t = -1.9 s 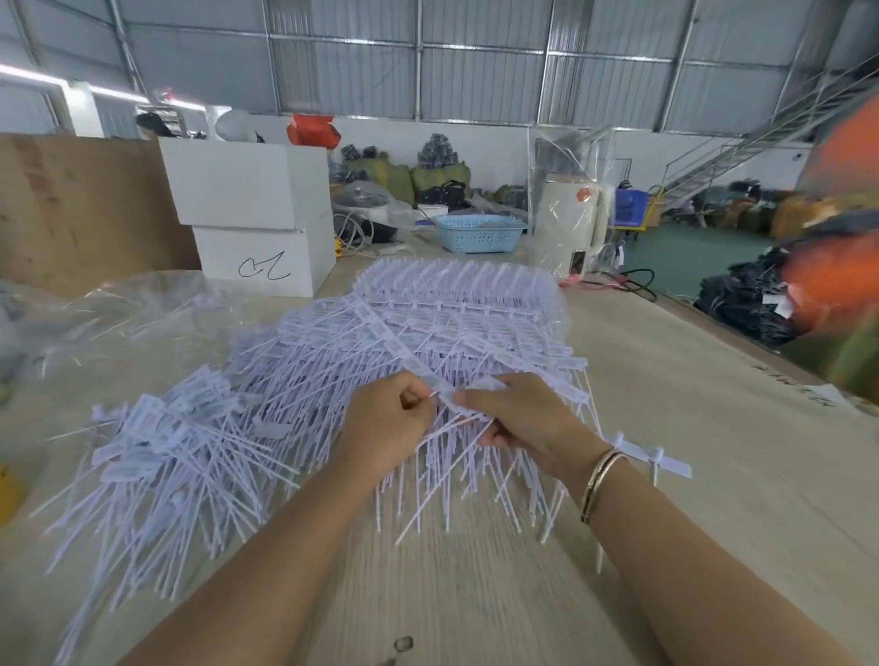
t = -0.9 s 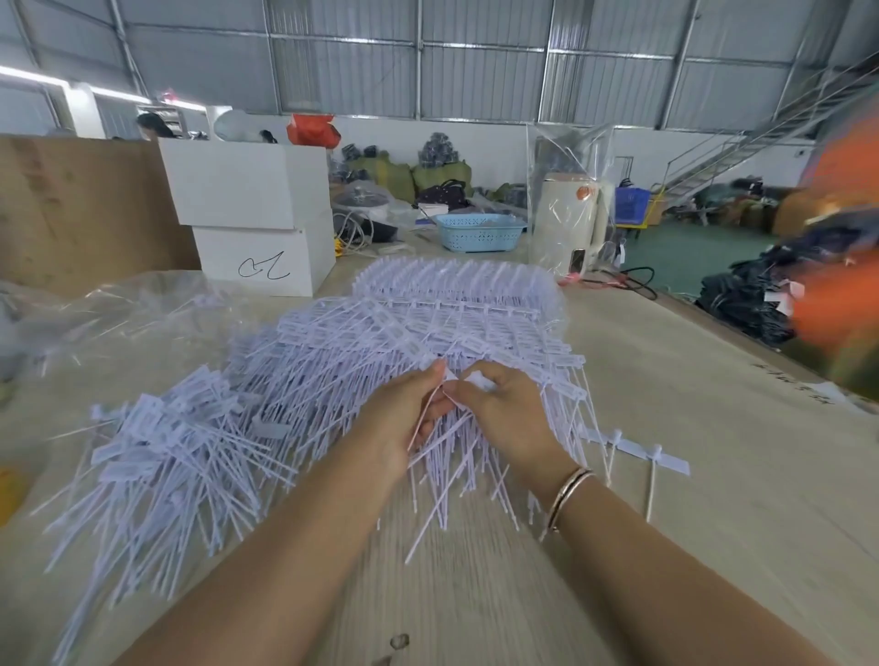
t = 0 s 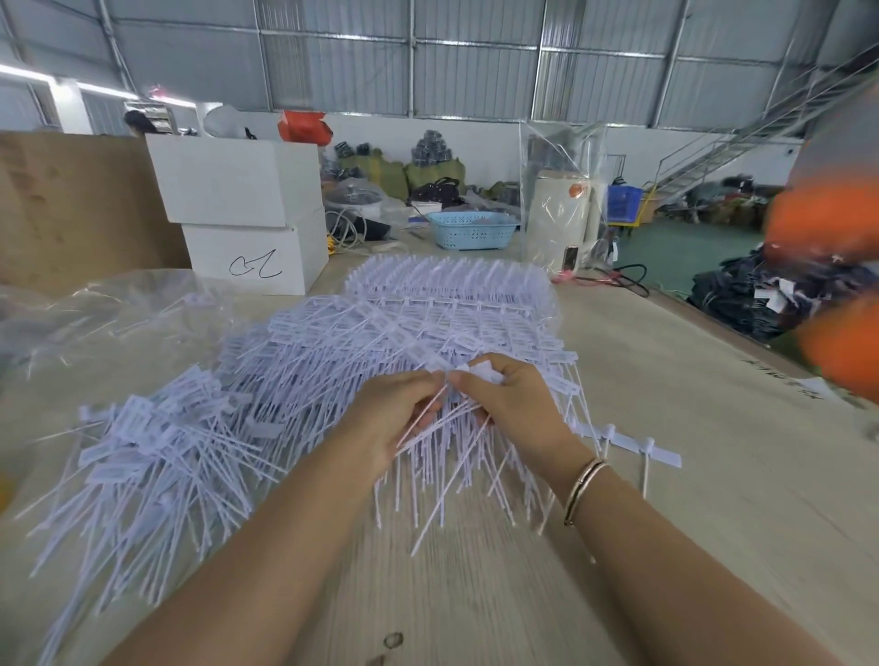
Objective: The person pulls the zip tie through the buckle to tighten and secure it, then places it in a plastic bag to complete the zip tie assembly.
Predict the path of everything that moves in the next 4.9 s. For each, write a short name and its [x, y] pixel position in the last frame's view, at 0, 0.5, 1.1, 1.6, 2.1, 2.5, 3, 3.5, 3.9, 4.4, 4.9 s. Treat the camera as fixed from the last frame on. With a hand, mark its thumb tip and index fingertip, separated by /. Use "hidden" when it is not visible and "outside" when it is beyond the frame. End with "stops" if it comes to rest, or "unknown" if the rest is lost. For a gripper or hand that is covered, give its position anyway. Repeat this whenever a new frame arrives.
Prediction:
strip of white zip ties: [423, 368] [430, 371] [419, 360] [419, 361] [425, 375] [419, 375] [407, 362] [406, 356] [407, 349] [403, 348] [422, 349]
left hand: [446, 379]/[452, 389] [420, 350]/[430, 381] [441, 360]/[439, 386] [423, 352]/[432, 372] [443, 392]/[448, 395] [396, 372]/[390, 407] [417, 350]/[406, 387] [414, 342]/[419, 365] [417, 347]/[424, 367] [419, 345]/[426, 364] [432, 368]/[453, 375]
right hand: [448, 370]/[467, 390] [455, 366]/[463, 371] [439, 382]/[484, 365] [441, 369]/[461, 391] [438, 372]/[460, 381] [425, 388]/[436, 398] [414, 384]/[430, 398] [422, 370]/[434, 392] [428, 372]/[444, 394] [426, 370]/[445, 386] [470, 352]/[489, 370]

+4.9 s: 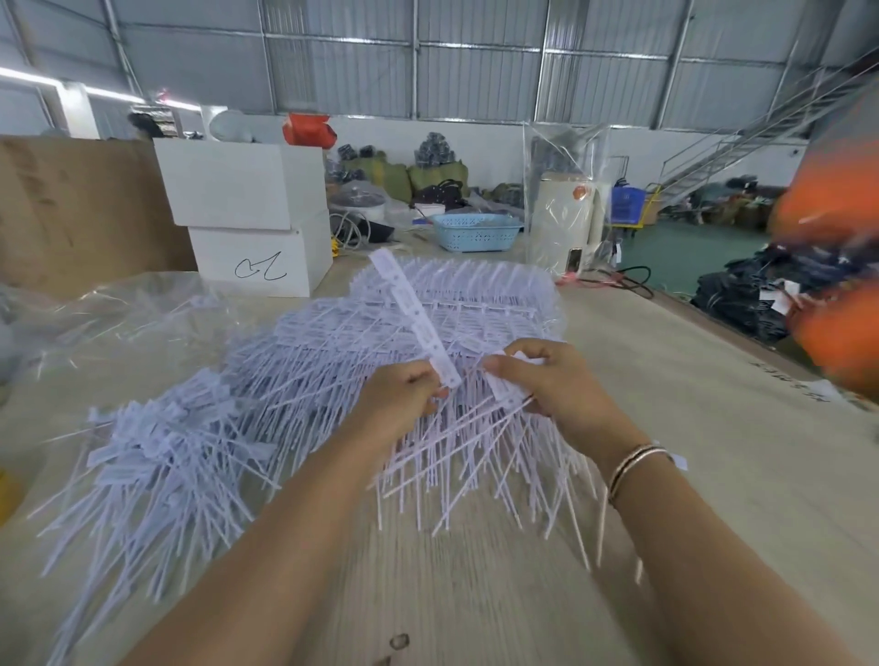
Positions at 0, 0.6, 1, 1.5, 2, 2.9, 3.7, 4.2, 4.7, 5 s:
strip of white zip ties: [429, 352] [454, 379] [442, 374] [444, 382] [442, 386] [470, 392] [440, 390] [443, 396] [461, 403] [464, 408]
left hand: [439, 371]/[459, 377] [437, 359]/[436, 395] [441, 356]/[448, 381] [437, 359]/[441, 387] [437, 370]/[451, 380] [413, 349]/[408, 347] [439, 355]/[433, 390] [406, 343]/[427, 363] [460, 373]/[452, 382] [427, 358]/[433, 389]
right hand: [477, 355]/[496, 373] [458, 374]/[483, 377] [441, 381]/[457, 388] [437, 385]/[466, 420] [440, 379]/[458, 397] [465, 378]/[496, 407] [441, 386]/[458, 414] [447, 374]/[480, 402] [451, 371]/[466, 377] [452, 375]/[468, 396]

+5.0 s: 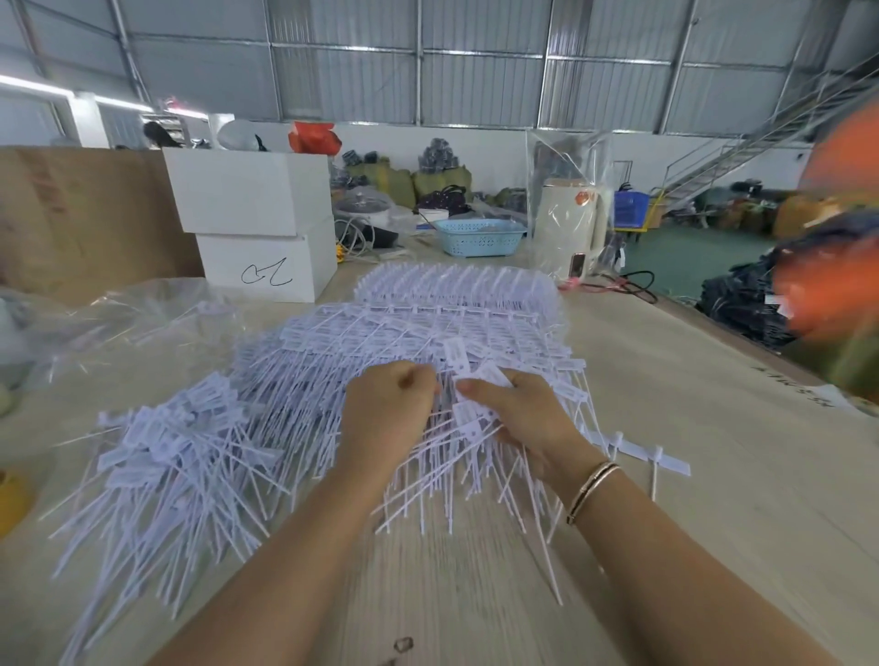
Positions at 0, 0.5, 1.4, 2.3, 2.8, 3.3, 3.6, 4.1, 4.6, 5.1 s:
strip of white zip ties: [464, 412] [449, 412] [419, 395] [261, 408] [183, 420] hidden hidden hidden hidden hidden
strip of white zip ties: hidden hidden hidden hidden [422, 355] [426, 357] [421, 357] [412, 348] [404, 349] [389, 356]
left hand: [428, 363]/[434, 394] [436, 357]/[426, 382] [411, 313]/[444, 323] [270, 405]/[218, 333] [258, 430]/[198, 355] [278, 390]/[244, 331] [401, 392]/[427, 381] [474, 353]/[492, 375] [443, 350]/[453, 367] [464, 373]/[468, 387]
right hand: [453, 379]/[469, 401] [429, 395]/[439, 412] [398, 290]/[424, 278] [426, 319]/[415, 315] [465, 357]/[450, 351] [509, 357]/[514, 371] [510, 352]/[512, 377] [480, 360]/[463, 343] [483, 391]/[497, 418] [472, 382]/[478, 422]

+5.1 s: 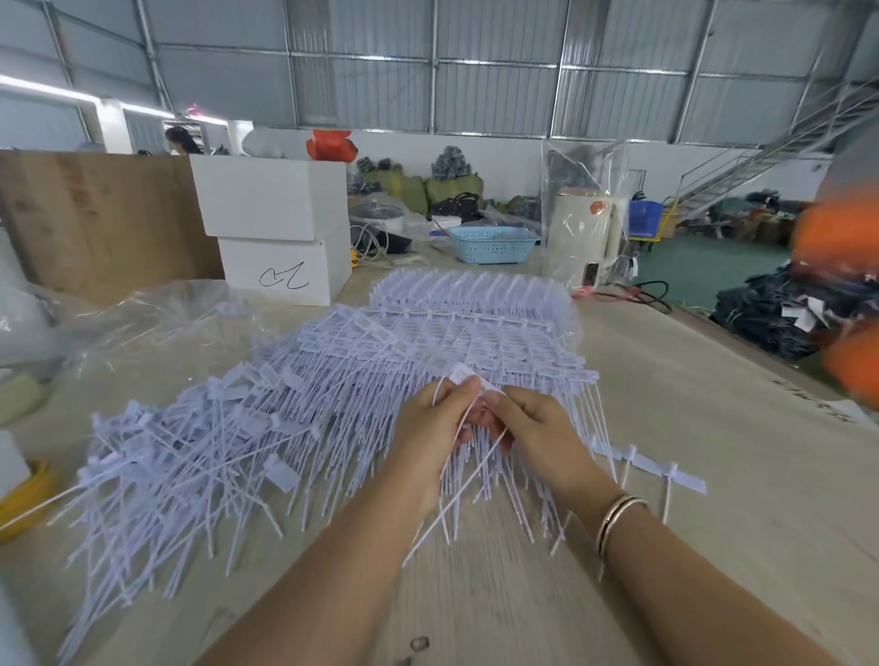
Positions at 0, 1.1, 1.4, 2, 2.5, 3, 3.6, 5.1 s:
strip of white zip ties: [405, 360] [396, 369] [410, 366] [413, 368] [412, 370] [405, 369] [418, 372] [437, 361]
small bunch of white zip ties: hidden hidden [515, 460] [490, 431] [494, 433] [483, 434] [502, 421] [504, 423]
left hand: [478, 378]/[482, 392] [463, 394]/[467, 410] [467, 387]/[487, 405] [469, 383]/[491, 410] [482, 385]/[497, 382] [463, 388]/[479, 401] [486, 402]/[500, 412] [488, 372]/[502, 395]
right hand: [486, 388]/[492, 427] [470, 409]/[472, 444] [503, 400]/[537, 432] [482, 396]/[498, 415] [480, 398]/[483, 427] [468, 398]/[466, 422] [494, 381]/[507, 401] [496, 389]/[490, 409]

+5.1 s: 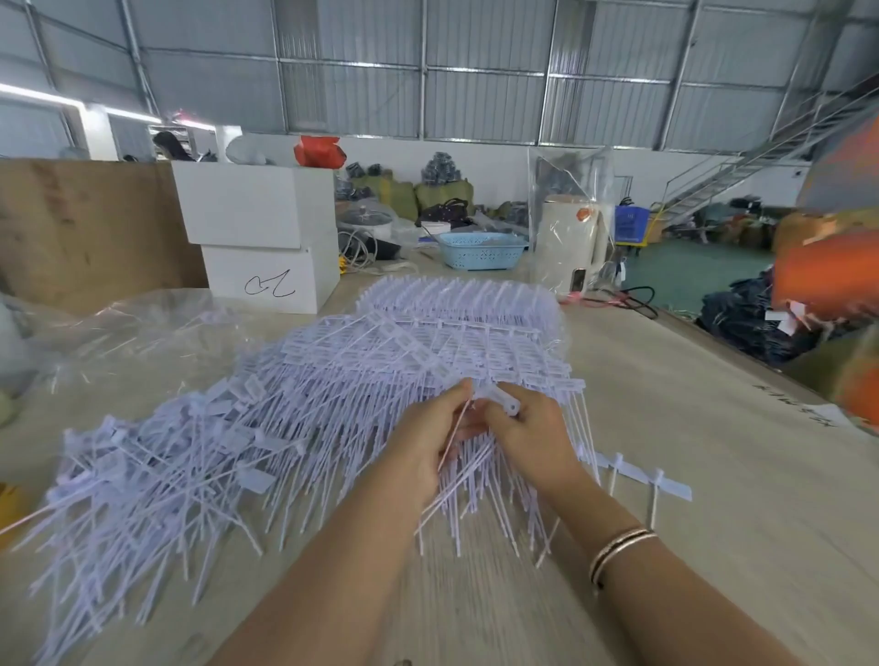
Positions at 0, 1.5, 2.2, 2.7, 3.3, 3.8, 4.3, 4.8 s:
strip of white zip ties: [423, 371] [414, 374] [426, 370] [424, 377] [436, 369] [386, 432] [374, 443] [367, 453]
small bunch of white zip ties: [492, 433] [496, 417] [497, 408] [526, 418] [555, 418] [505, 435] [487, 442] [481, 439]
left hand: [475, 381]/[489, 404] [413, 387]/[415, 408] [479, 405]/[472, 395] [367, 379]/[366, 368] [382, 370]/[402, 356] [461, 390]/[448, 418] [442, 394]/[431, 432] [438, 388]/[441, 432]
right hand: [483, 399]/[477, 419] [483, 380]/[488, 390] [484, 363]/[486, 377] [523, 355]/[523, 376] [543, 358]/[547, 384] [472, 386]/[481, 434] [446, 390]/[463, 447] [447, 391]/[450, 424]

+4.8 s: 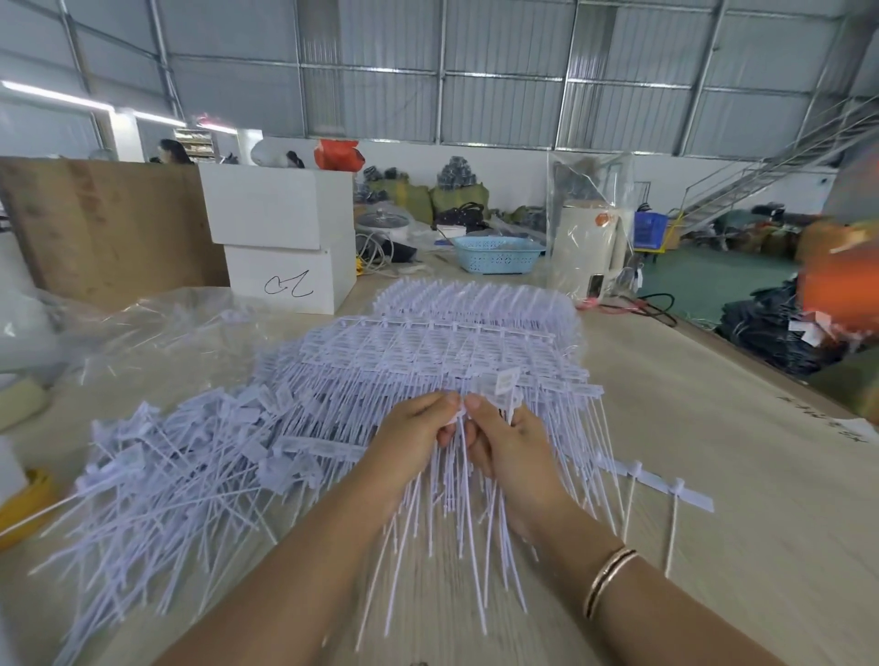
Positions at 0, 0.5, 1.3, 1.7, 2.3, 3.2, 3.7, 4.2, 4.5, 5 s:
strip of white zip ties: [385, 453] [388, 455] [389, 451] [396, 451] [401, 470] [400, 480] [414, 473] [418, 472] [394, 460] [415, 477]
small bunch of white zip ties: [500, 442] [509, 456] [500, 465] [451, 543] stops
left hand: [456, 390]/[459, 434] [440, 398]/[458, 411] [397, 390]/[422, 377] [429, 391]/[435, 382] [452, 421]/[439, 455] [433, 413]/[431, 441] [439, 426]/[450, 432] [451, 418]/[463, 421] [408, 393]/[424, 388] [431, 417]/[443, 406]
right hand: [465, 393]/[467, 427] [463, 398]/[477, 455] [467, 450]/[476, 464] [445, 523]/[421, 465] [460, 420]/[466, 463] [453, 432]/[466, 456] [448, 429]/[457, 464] [448, 429]/[451, 456] [448, 423]/[460, 456] [450, 433]/[463, 450]

